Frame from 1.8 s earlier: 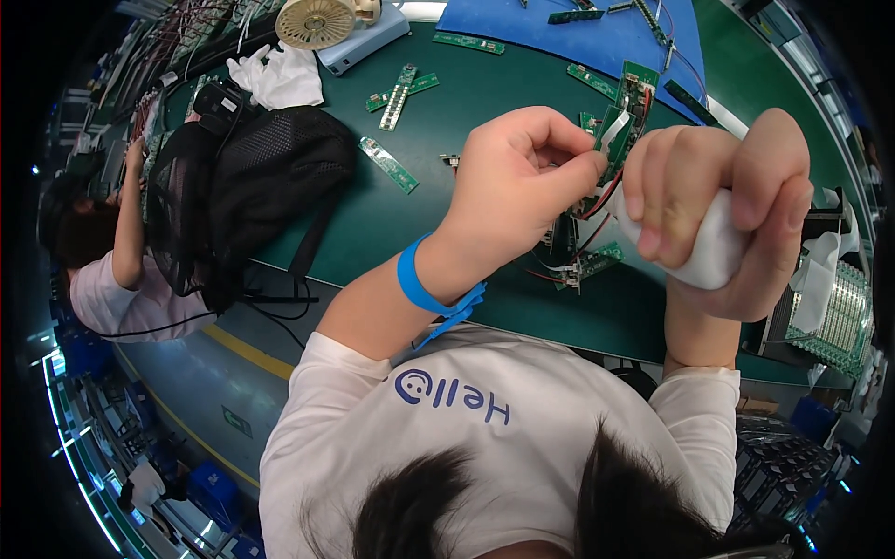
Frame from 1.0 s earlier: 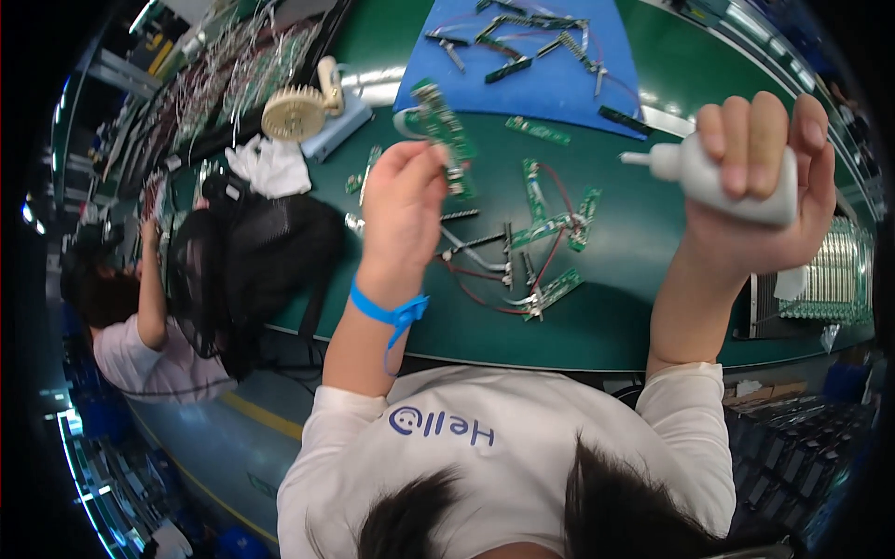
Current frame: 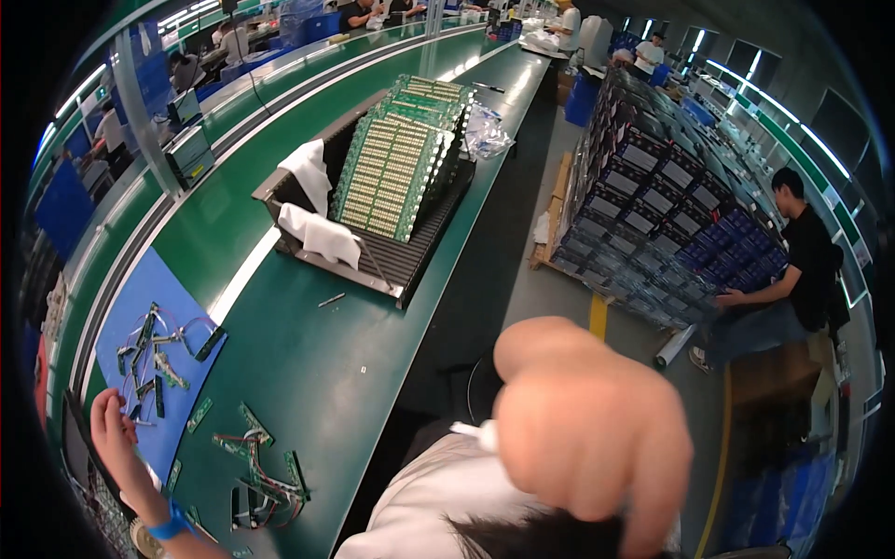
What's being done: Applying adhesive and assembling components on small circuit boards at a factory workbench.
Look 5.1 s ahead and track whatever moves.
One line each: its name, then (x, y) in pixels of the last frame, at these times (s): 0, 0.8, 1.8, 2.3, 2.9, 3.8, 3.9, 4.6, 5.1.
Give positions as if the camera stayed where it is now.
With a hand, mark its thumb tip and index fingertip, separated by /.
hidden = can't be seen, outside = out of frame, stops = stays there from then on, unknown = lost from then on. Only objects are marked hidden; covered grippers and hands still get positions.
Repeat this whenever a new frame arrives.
white glue bottle: (489, 436) (245, 350) (197, 361) (194, 463) (204, 474) (227, 497) (230, 501) (221, 495) (183, 475)
wired green circuit board pair: (245, 451) (245, 451) (231, 469) (258, 486) (273, 480) (249, 460) (249, 459) (266, 492) (237, 506)
left hand: (111, 401)/(114, 394) (249, 523)/(238, 515) (177, 443)/(194, 440) (221, 470)/(231, 464) (236, 472)/(237, 451) (249, 485)/(232, 457) (249, 485)/(234, 459) (236, 491)/(226, 470) (212, 500)/(211, 489)
right hand: (654, 509)/(616, 539) (245, 295)/(240, 319) (200, 297)/(193, 328) (176, 422)/(189, 440) (187, 442)/(205, 458) (275, 546)/(260, 521) (284, 554)/(263, 526) (270, 542)/(267, 523) (237, 512)/(246, 511)

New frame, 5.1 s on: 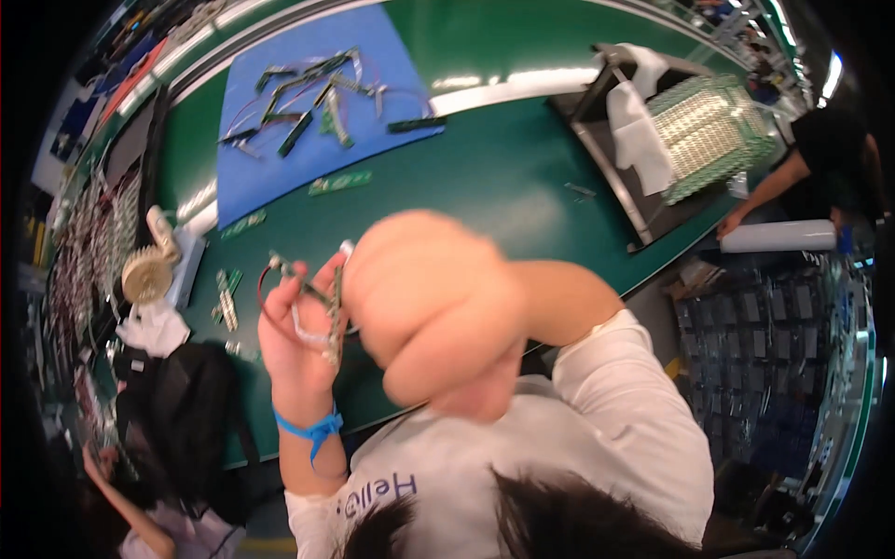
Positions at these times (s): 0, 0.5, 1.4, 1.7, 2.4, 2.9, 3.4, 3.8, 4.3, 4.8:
white glue bottle: (347, 252) (405, 328) hidden hidden hidden hidden hidden hidden hidden hidden
wired green circuit board pair: (319, 305) (349, 318) (308, 231) (288, 232) (295, 243) (336, 219) (337, 243) (342, 253) (343, 248) (349, 246)
black tweezers: hidden hidden hidden hidden hidden (206, 527) (217, 501) (209, 501) (211, 521) (211, 514)
left hand: (294, 279)/(306, 268) (364, 293)/(324, 268) (315, 212)/(289, 216) (289, 208)/(267, 215) (281, 245)/(253, 242) (211, 454)/(189, 430) (217, 484)/(204, 450) (206, 474)/(195, 439) (219, 482)/(212, 446) (225, 478)/(221, 443)
right hand: (428, 371)/(429, 369) (485, 190)/(478, 277) (371, 267)/(377, 244) (333, 259)/(335, 226) (350, 243)/(342, 215) (386, 188)/(378, 162) (372, 216)/(362, 190) (375, 221)/(361, 195) (381, 221)/(366, 188) (385, 218)/(373, 183)

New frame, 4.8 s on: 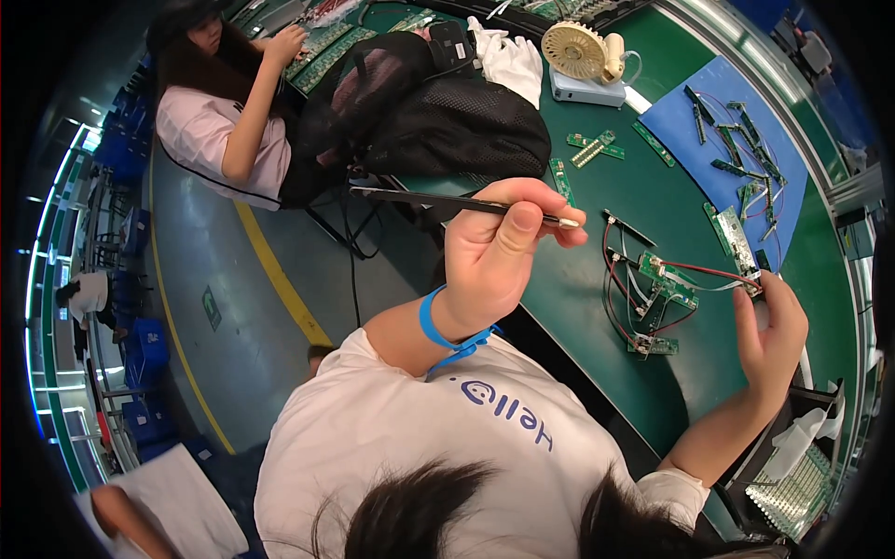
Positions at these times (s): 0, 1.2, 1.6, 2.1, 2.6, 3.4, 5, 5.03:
white glue bottle: hidden hidden hidden hidden hidden (763, 376) (741, 333) (740, 333)
wired green circuit board pair: (710, 268) (717, 257) (724, 255) (688, 265) (670, 264) (674, 302) (680, 313) (680, 313)
black tweezers: (464, 204) (561, 198) (577, 200) (573, 209) stops
left hand: (519, 216)/(557, 203) (526, 215)/(528, 203) (541, 217)/(550, 202) (711, 249)/(729, 238) (686, 218)/(705, 239) (694, 276)/(707, 277) (698, 288)/(708, 289) (700, 289)/(708, 290)
right hand: (745, 295)/(760, 275) (751, 292)/(766, 278) (753, 290)/(770, 273) (708, 289)/(727, 265) (697, 284)/(712, 272) (812, 460)/(793, 447) (791, 446)/(760, 400) (790, 446)/(758, 401)

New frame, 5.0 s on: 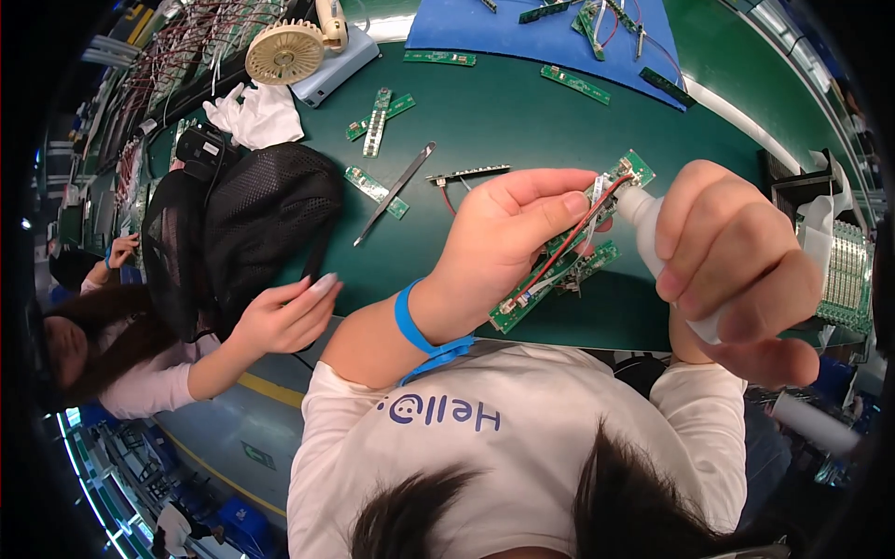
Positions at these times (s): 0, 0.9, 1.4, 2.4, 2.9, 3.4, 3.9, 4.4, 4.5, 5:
white glue bottle: (660, 249) (685, 243) (808, 146) (757, 199) (733, 223) (692, 150) (701, 162) (718, 166) (725, 172) (802, 124)
wired green circuit board pair: (576, 238) (566, 226) (457, 27) hidden hidden hidden hidden hidden hidden hidden
left hand: (581, 196)/(599, 180) (562, 190)/(588, 171) outside unknown
right hand: (801, 399)/(733, 335) (831, 365)/(775, 340) (858, 166)/(841, 124) (770, 209)/(777, 180) (747, 236)/(737, 218) (700, 159)/(693, 162) (710, 168)/(706, 178) (737, 178)/(732, 159) (740, 186)/(734, 162) (850, 167)/(801, 97)

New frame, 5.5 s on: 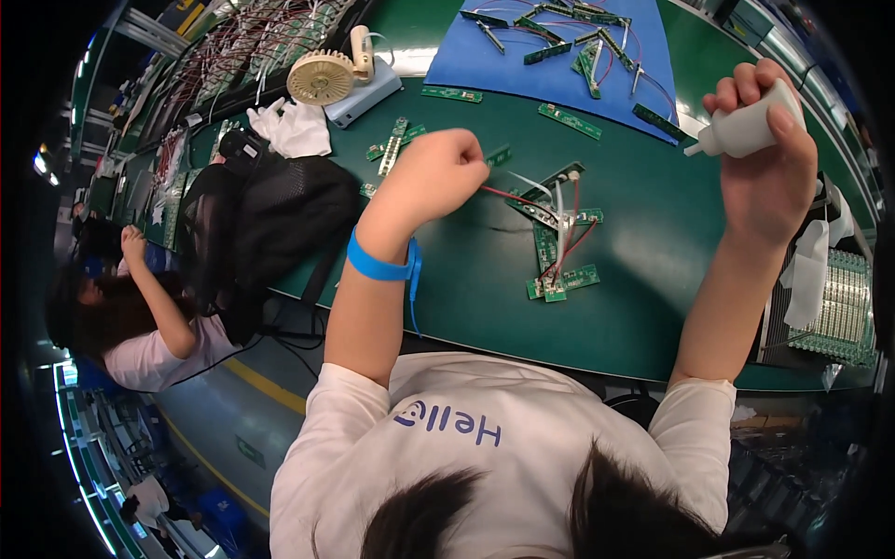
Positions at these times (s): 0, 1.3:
white glue bottle: (748, 126) (725, 190)
wired green circuit board pair: (515, 189) (548, 229)
left hand: (477, 172)/(477, 166) (575, 215)/(585, 227)
right hand: (781, 122)/(749, 76) (801, 168)/(767, 144)

